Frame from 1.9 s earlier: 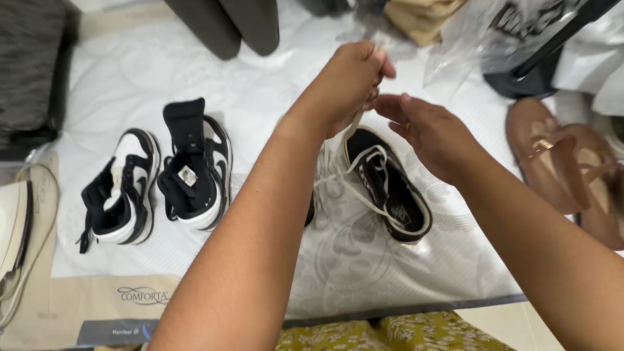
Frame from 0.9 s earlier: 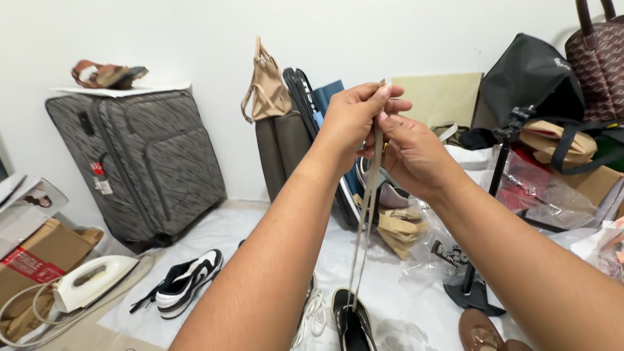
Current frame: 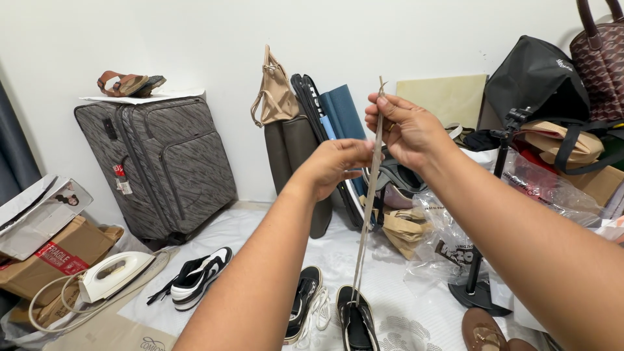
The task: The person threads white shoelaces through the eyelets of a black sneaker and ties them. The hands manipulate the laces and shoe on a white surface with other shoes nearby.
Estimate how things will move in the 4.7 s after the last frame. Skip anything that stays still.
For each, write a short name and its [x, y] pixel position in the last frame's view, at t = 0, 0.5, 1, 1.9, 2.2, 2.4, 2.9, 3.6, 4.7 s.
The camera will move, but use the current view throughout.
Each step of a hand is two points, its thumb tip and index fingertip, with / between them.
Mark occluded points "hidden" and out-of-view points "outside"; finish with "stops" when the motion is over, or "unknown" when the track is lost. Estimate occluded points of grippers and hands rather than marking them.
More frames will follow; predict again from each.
black low-top sneaker: [357, 321] [357, 321] [357, 321] outside outside outside [384, 347] [384, 339] [384, 338]
white shoelace: [371, 190] [361, 191] [389, 222] [400, 315] [391, 312] [387, 312] [374, 320] [385, 315] [382, 312]
left hand: [369, 144]/[375, 152] [367, 184]/[366, 186] [378, 225]/[380, 229] [391, 335]/[388, 331] [398, 336]/[391, 329] [390, 337]/[385, 326] [365, 313]/[361, 316] [382, 328]/[374, 323] [355, 316]/[354, 323]
right hand: [383, 98]/[372, 98] [393, 94]/[386, 98] [458, 166]/[453, 173] [406, 342]/[408, 332] [394, 331]/[397, 327] [392, 339]/[397, 336] [389, 336]/[384, 327] [389, 301]/[394, 304] [482, 265]/[479, 269]

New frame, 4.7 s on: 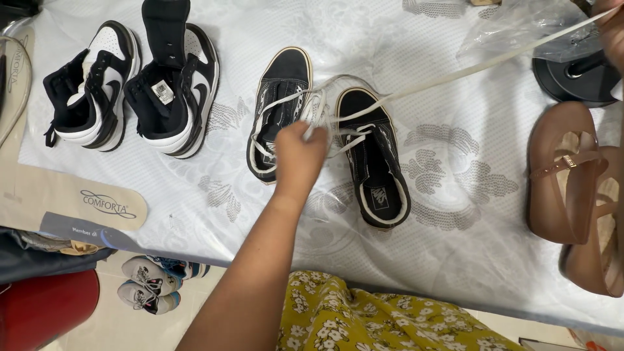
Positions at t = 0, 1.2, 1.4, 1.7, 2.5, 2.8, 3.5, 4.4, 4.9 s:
white shoelace: [375, 105] [379, 146] [376, 145] [374, 145] [374, 149] [360, 137] [369, 143] [332, 146] [372, 135]
left hand: [330, 131]/[328, 136] [362, 140]/[339, 128] [357, 145]/[353, 146] [348, 144]/[350, 140] [349, 144]/[350, 139] [348, 143]/[350, 139] [353, 130]/[353, 142] [261, 155]/[259, 158] [345, 145]/[355, 138]
right hand: outside [404, 92]/[394, 94] [385, 102]/[383, 119] [377, 104]/[372, 127] [370, 135]/[369, 136] [366, 137]/[369, 136] [364, 139]/[365, 136] [377, 154]/[397, 135] [373, 150]/[377, 122]

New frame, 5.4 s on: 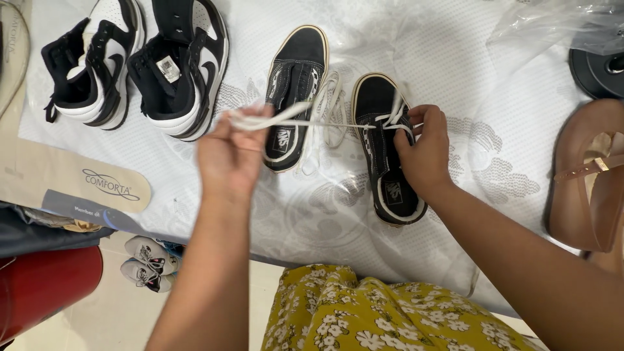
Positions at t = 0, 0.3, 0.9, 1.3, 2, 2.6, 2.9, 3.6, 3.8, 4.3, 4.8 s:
black low-top sneaker: [387, 148] [391, 149] [391, 153] [390, 150] [389, 151] [390, 150] [391, 149] [391, 151] [392, 152] [392, 150] [401, 149]
white shoelace: [336, 125] [374, 115] [350, 129] [351, 136] [380, 123] [381, 121] [377, 124] [377, 125] [379, 126] [391, 127] [397, 127]
left hand: [224, 120]/[233, 112] [299, 121]/[296, 91] [303, 126]/[305, 132] [276, 110]/[278, 122] [365, 131]/[367, 132] [374, 121]/[367, 129] [362, 115]/[366, 126] [373, 129]/[370, 131] [372, 130]/[368, 136] [374, 129]/[365, 135] [374, 125]/[379, 135]
right hand: [399, 131]/[410, 114] [396, 133]/[409, 114] [403, 135]/[407, 126] [404, 133]/[406, 125] [391, 140]/[392, 136] [391, 133]/[394, 130] [391, 133]/[393, 125] [388, 135]/[389, 128] [390, 132]/[392, 129] [399, 144]/[398, 125] [416, 134]/[407, 125]

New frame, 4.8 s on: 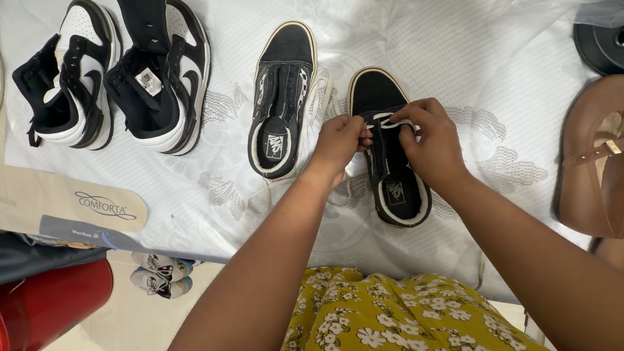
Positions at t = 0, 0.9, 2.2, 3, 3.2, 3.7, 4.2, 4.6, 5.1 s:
white shoelace: [383, 122] [377, 124] [383, 121] [379, 125] [380, 124] [427, 132] [389, 118] [404, 117] [385, 119]
left hand: [359, 122]/[365, 132] [373, 128]/[367, 131] [372, 131]/[370, 130] [398, 136]/[354, 129] [391, 129]/[356, 126] [412, 150]/[429, 128] [296, 98]/[289, 70] [420, 120]/[400, 138] [395, 127]/[378, 134]
right hand: [403, 129]/[392, 120] [400, 133]/[389, 123] [389, 137]/[389, 128] [393, 140]/[389, 130] [393, 136]/[393, 124] [447, 126]/[437, 131] [507, 117]/[494, 123] [416, 123]/[400, 123] [391, 150]/[404, 132]

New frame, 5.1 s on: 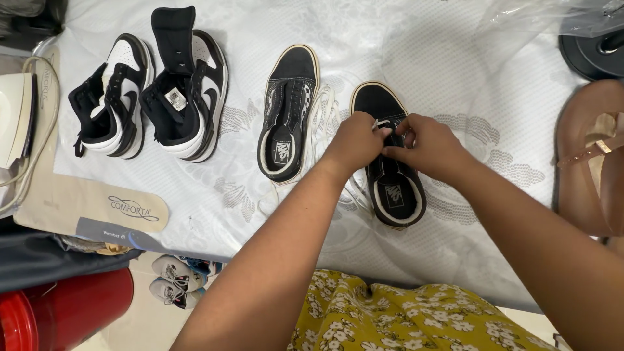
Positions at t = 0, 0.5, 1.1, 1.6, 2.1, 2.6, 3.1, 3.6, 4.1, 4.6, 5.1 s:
white shoelace: [381, 126] [392, 121] [394, 128] [392, 129] [392, 130] [393, 131] [393, 131] [393, 131] [394, 129] [393, 130] [399, 131]
left hand: [391, 132]/[376, 140] [376, 129]/[381, 126] [386, 147]/[385, 139] [382, 137]/[382, 141] [384, 140]/[384, 139] [389, 139]/[385, 139] [386, 136]/[384, 138] [386, 136]/[384, 141] [387, 135]/[386, 136] stops
right hand: [388, 154]/[401, 138] [403, 135]/[397, 131] [404, 138]/[395, 132] [404, 139]/[395, 132] [405, 140]/[396, 135] [405, 140]/[396, 134] [404, 141]/[397, 133] [406, 141]/[397, 133] [406, 142]/[397, 134] [402, 134]/[398, 134] [409, 124]/[407, 128]

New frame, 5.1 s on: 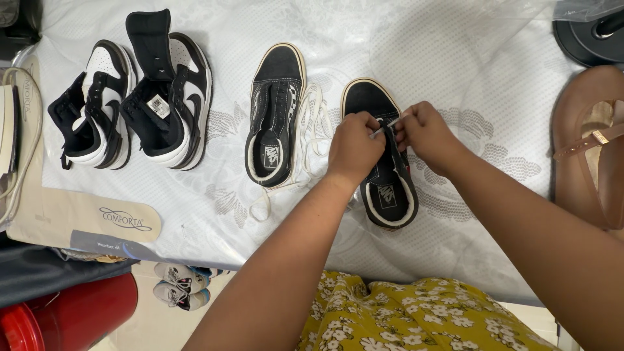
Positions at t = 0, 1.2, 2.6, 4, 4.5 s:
white shoelace: [392, 123] [385, 125] [411, 125] [379, 120] [377, 117]
left hand: [381, 133]/[375, 128] [388, 147]/[348, 114] [384, 144]/[355, 123] [377, 129]/[368, 136] [375, 125]/[365, 128]
right hand: [403, 115]/[401, 119] [446, 120]/[449, 101] [435, 119]/[435, 101] [399, 138]/[391, 124] [389, 122]/[389, 117]

